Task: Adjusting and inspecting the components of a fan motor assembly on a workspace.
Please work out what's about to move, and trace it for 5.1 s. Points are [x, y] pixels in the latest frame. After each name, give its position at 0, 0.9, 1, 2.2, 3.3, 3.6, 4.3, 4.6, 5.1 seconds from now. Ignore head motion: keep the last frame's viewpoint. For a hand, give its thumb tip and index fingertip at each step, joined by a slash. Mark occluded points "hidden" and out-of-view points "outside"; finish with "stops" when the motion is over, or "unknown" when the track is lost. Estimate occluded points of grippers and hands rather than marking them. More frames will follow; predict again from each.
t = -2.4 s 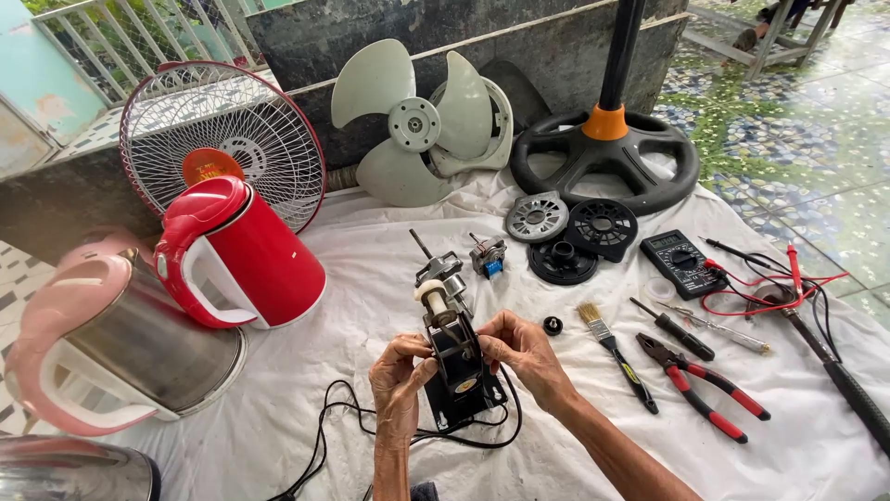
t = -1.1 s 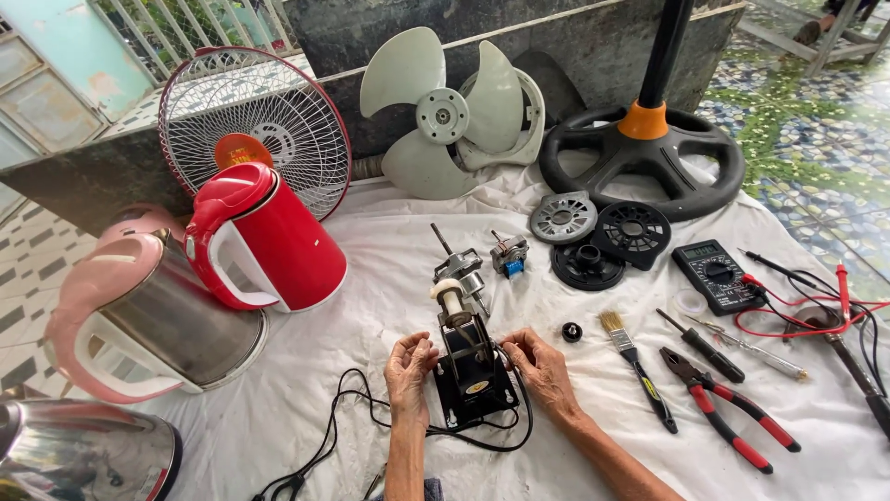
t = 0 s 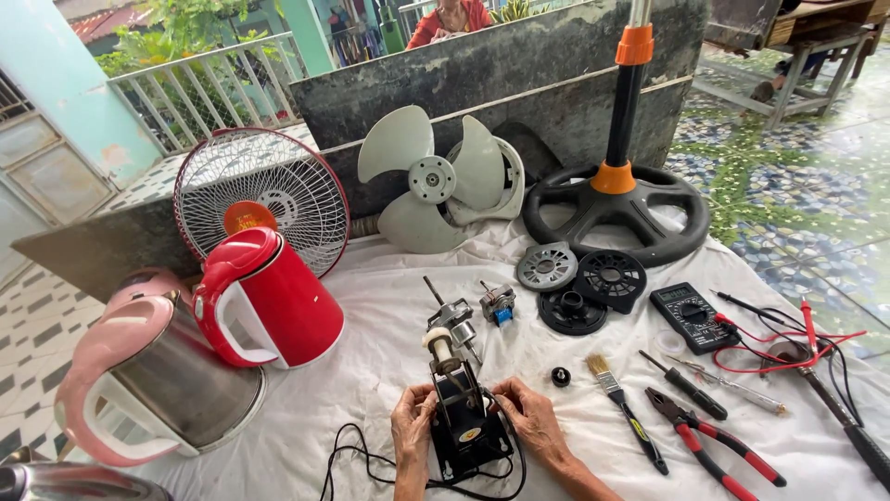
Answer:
left hand: [434, 392]/[435, 389] [431, 391]/[434, 392] [431, 392]/[433, 392] [434, 392]/[436, 393] [433, 392]/[436, 393] [433, 391]/[437, 392] [434, 391]/[441, 394] [433, 391]/[439, 393] [458, 446]/[447, 391]

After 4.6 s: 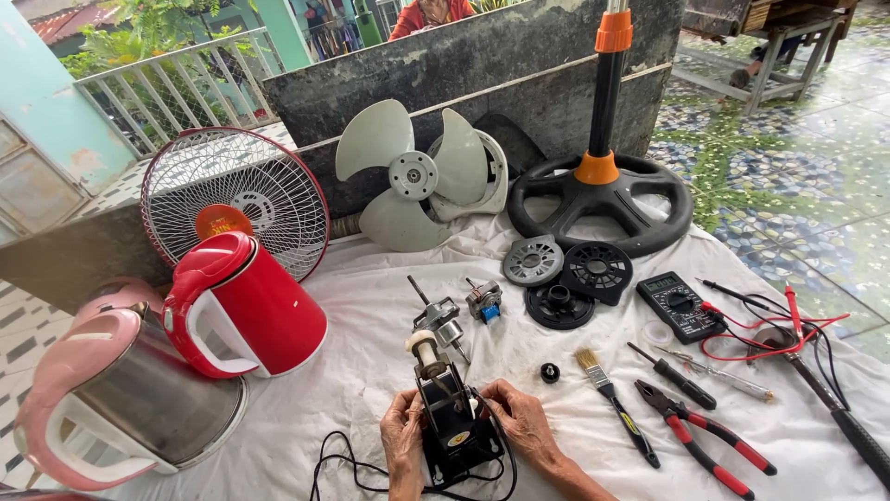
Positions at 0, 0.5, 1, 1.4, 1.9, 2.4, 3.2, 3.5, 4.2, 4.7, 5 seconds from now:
left hand: [421, 393]/[428, 394] [448, 450]/[435, 392] [466, 450]/[443, 398] [469, 438]/[439, 392] [473, 432]/[444, 382] [414, 394]/[435, 385] [423, 394]/[432, 392] [423, 394]/[431, 391] [431, 393]/[434, 392] stops

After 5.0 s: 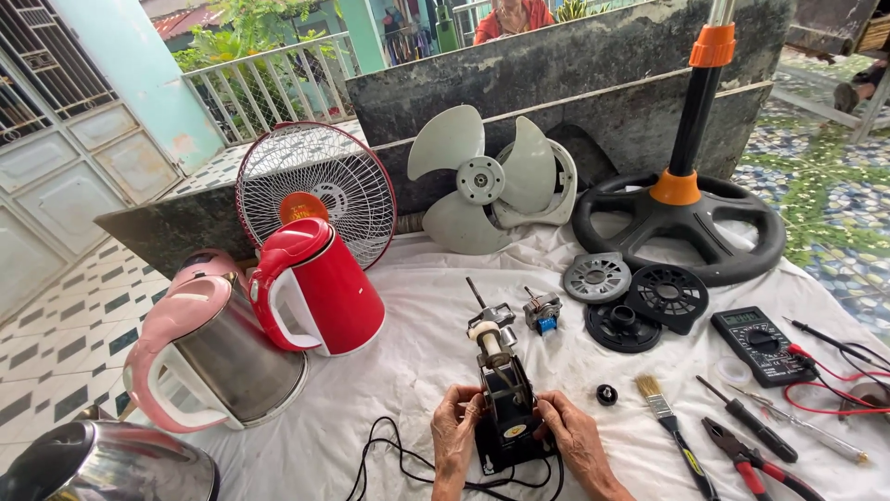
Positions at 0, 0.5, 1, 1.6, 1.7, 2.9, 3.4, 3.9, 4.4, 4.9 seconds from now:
left hand: [481, 393]/[483, 394] [480, 394]/[483, 394] [480, 395]/[483, 395] [478, 395]/[482, 396] [478, 395]/[482, 397] [473, 407]/[480, 396] stops

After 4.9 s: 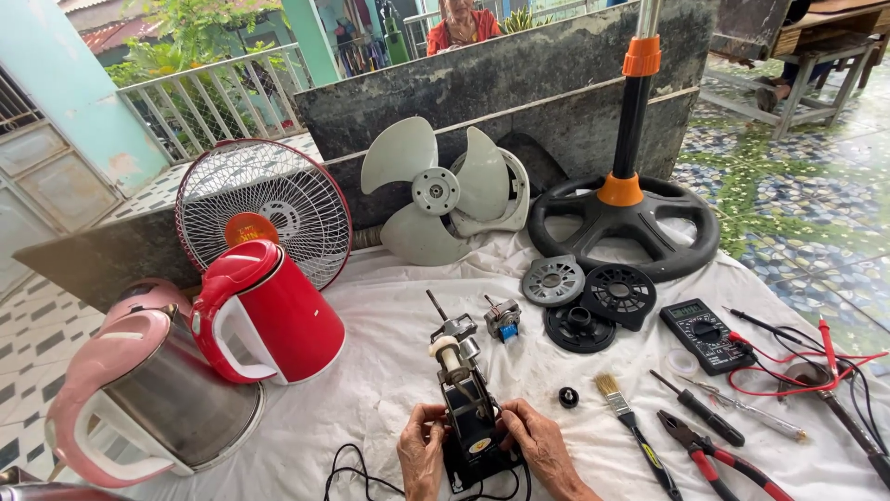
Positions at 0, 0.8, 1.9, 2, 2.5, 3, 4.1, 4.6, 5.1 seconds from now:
left hand: [439, 424]/[446, 411] [438, 425]/[446, 412] [463, 457]/[451, 413] [468, 461]/[451, 411] [482, 458]/[454, 412] [486, 460]/[455, 416] [449, 419]/[453, 413] [453, 423]/[450, 423] [418, 411]/[420, 408]

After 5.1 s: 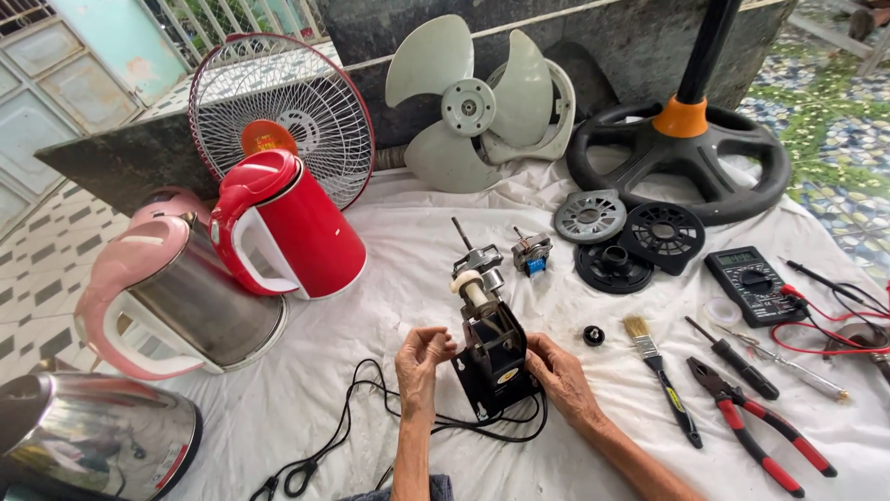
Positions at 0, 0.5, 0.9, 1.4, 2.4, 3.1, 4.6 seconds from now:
left hand: [440, 332]/[442, 329] [445, 338]/[445, 333] [454, 341]/[454, 339] [460, 342]/[459, 340] [467, 343]/[464, 342] [455, 358]/[467, 352] [451, 363]/[465, 353]

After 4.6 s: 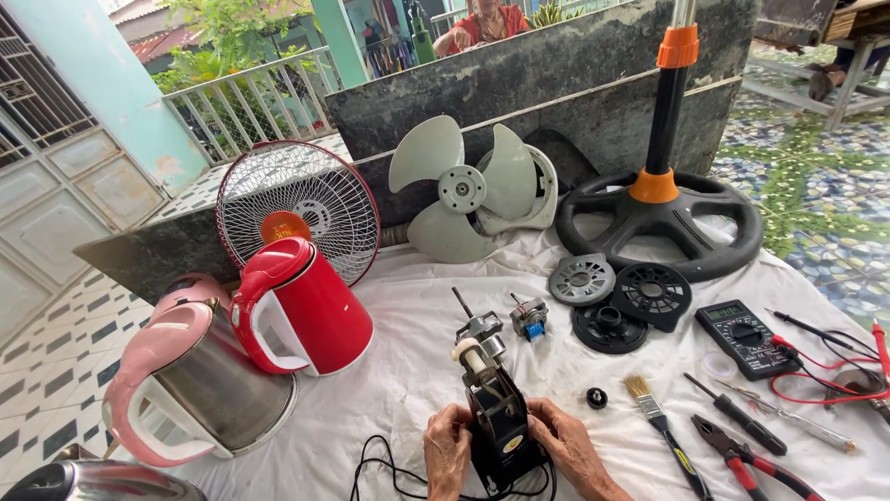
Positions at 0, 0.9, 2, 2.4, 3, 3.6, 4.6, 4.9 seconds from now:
left hand: [457, 435]/[470, 424] [458, 436]/[470, 424] [512, 463]/[477, 419] [511, 455]/[482, 406] stops

